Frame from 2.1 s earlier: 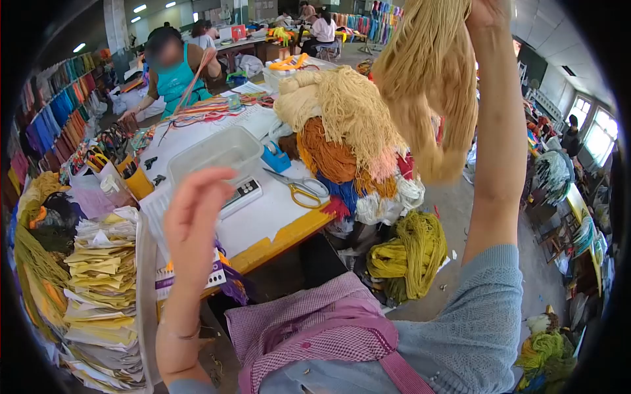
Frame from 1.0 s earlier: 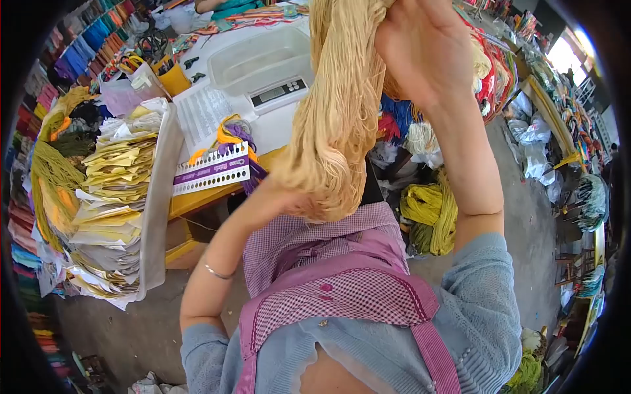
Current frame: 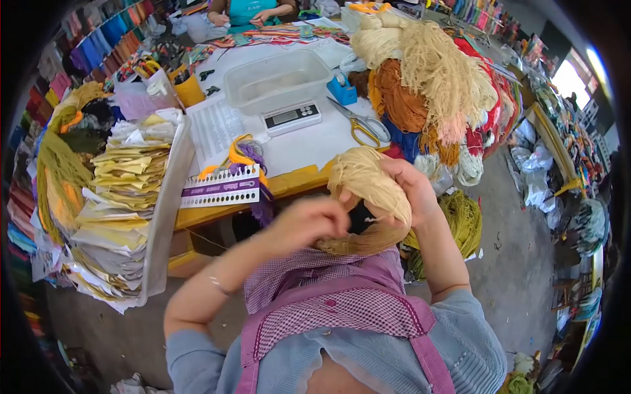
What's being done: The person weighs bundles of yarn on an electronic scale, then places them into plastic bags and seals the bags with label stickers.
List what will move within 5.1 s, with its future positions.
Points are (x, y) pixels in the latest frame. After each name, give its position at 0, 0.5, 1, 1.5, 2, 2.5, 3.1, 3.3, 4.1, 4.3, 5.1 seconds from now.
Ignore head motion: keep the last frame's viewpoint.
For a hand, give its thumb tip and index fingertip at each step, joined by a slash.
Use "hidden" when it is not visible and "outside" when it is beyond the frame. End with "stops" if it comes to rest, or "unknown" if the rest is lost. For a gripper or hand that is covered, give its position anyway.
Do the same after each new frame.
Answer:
beige yarn skein: (373, 192) (336, 167) (322, 207) (268, 206) (232, 189) (242, 177) (250, 175) (251, 175) (317, 163) (354, 162) (317, 167)
gold and silver handled scissors: (359, 123) (359, 123) (359, 123) (358, 121) (361, 151) (313, 205) (326, 205) (323, 197) (389, 125) (486, 120) (376, 179)
left hand: (333, 231)/(340, 234) (385, 167)/(379, 97) (284, 194)/(285, 144) (249, 260)/(274, 132) (158, 174)/(189, 132) (176, 154)/(205, 120) (189, 148)/(216, 118) (191, 148)/(219, 117) (358, 194)/(328, 126) (325, 191)/(300, 137) (263, 110)/(306, 98)
right hand: (387, 168)/(356, 174) (306, 243)/(291, 215) (394, 212)/(400, 182) (370, 137)/(375, 131) (372, 166)/(364, 164) (352, 217)/(319, 235) (336, 219)/(333, 234) (360, 210)/(331, 227) (368, 150)/(366, 131) (448, 132)/(460, 122) (382, 205)/(355, 201)

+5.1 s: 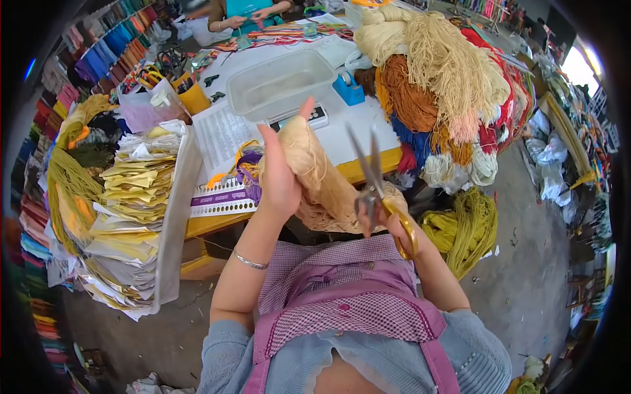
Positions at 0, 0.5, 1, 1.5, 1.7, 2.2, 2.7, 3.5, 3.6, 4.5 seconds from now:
beige yarn skein: (320, 177) (316, 169) (331, 184) (332, 189) (330, 187) (361, 209) (343, 177) (322, 184) (320, 186) (289, 255)
gold and silver handled scissors: (377, 194) (347, 203) (353, 210) (356, 205) (356, 199) (359, 164) (407, 169) (363, 216) (365, 213) (343, 250)
left hand: (260, 122)/(305, 104) (331, 140)/(316, 104) (307, 159)/(328, 167) (331, 170)/(346, 170) (341, 182)/(350, 187) (392, 219)/(407, 229) (292, 140)/(328, 118) (276, 150)/(317, 133) (275, 152)/(316, 135) (233, 298)/(250, 274)
right hand: (388, 217)/(362, 209) (381, 198)/(322, 230) (351, 220)/(352, 245) (364, 210)/(349, 239) (362, 204)/(339, 225) (381, 166)/(329, 192) (393, 194)/(390, 177) (369, 237)/(372, 242) (366, 234)/(373, 240) (350, 251)/(361, 263)

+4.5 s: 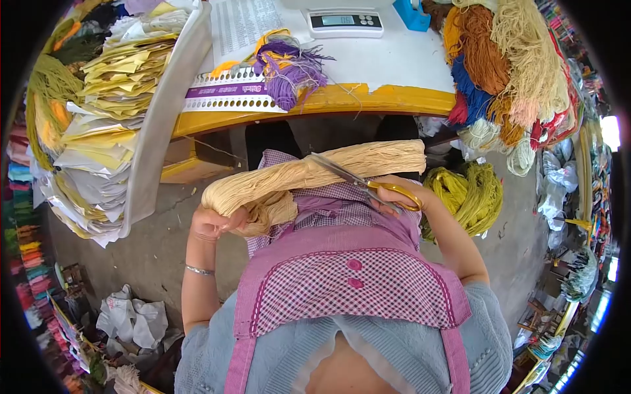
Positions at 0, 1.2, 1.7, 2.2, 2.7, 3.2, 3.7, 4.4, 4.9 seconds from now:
beige yarn skein: (301, 175) (307, 166) (329, 156) (359, 154) hidden (515, 23) (518, 21) (527, 34) (527, 34)
gold and silver handled scissors: (367, 185) (396, 114) (418, 51) (424, 58) stops
left hand: (222, 222)/(246, 191) (241, 193)/(246, 194) (247, 201)/(246, 179) (330, 148)/(347, 86) unknown
right hand: (377, 190)/(380, 205) (388, 137)/(406, 137) (419, 63)/(433, 65) (440, 218)/(439, 192) unknown

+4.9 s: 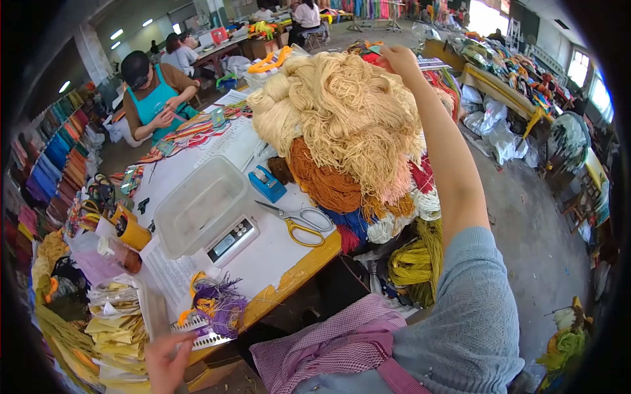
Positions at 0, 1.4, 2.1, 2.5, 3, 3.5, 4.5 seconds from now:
long straight beige yarn bundle: hidden (492, 36) (408, 387) (287, 375) (302, 348) (308, 344) (273, 363)
left hand: (185, 344)/(189, 341) (205, 352)/(208, 346) (403, 272)/(346, 203) outside (260, 374)/(262, 372) (245, 382)/(247, 380) (316, 346)/(322, 348)
right hand: (379, 46)/(379, 56) (491, 12)/(487, 2) unknown

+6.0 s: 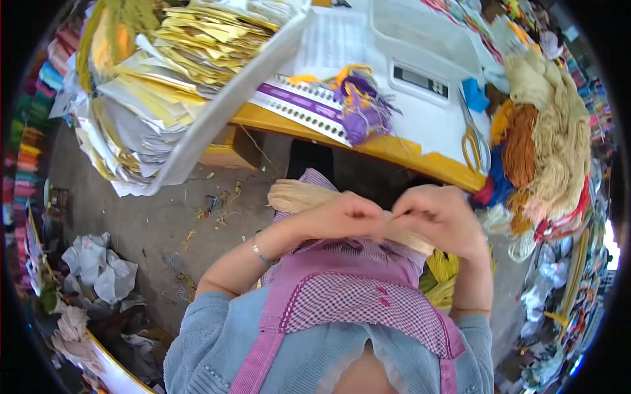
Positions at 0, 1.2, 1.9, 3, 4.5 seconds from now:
purple and white thread organizer card with threads: (308, 104) (303, 118) (327, 117) (321, 96) (292, 95)
left hand: (378, 233)/(382, 226) (246, 113)/(252, 106) (252, 110)/(264, 107) (240, 121)/(243, 116) (285, 108)/(276, 112)
right hand: (399, 225)/(401, 216) (263, 93)/(263, 89) (265, 105)/(267, 98) (267, 109)/(266, 99) (276, 116)/(282, 84)

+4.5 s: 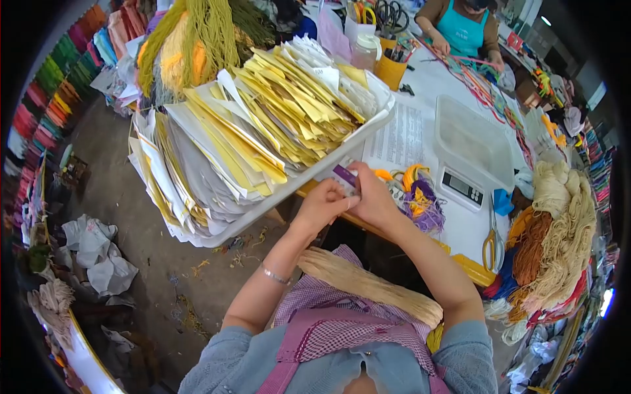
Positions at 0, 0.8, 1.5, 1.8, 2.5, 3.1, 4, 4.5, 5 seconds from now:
bunch of yellow paper sheets: (330, 81) (330, 81) (322, 72) (322, 75) (338, 63) (329, 67) stops
left hand: (354, 200)/(344, 199) (147, 254)/(141, 256) (272, 63)/(276, 61) (278, 77)/(282, 79) (287, 70)/(324, 68) (294, 73)/(334, 62) (285, 84)/(300, 76) (290, 78)/(294, 76) (276, 55)/(282, 50)
right hand: (341, 202)/(352, 172) (352, 142)/(353, 136) (346, 84)/(347, 63) (347, 83)/(349, 63) (326, 96)/(324, 87) (348, 80)/(350, 72) (350, 86)/(355, 87) stops

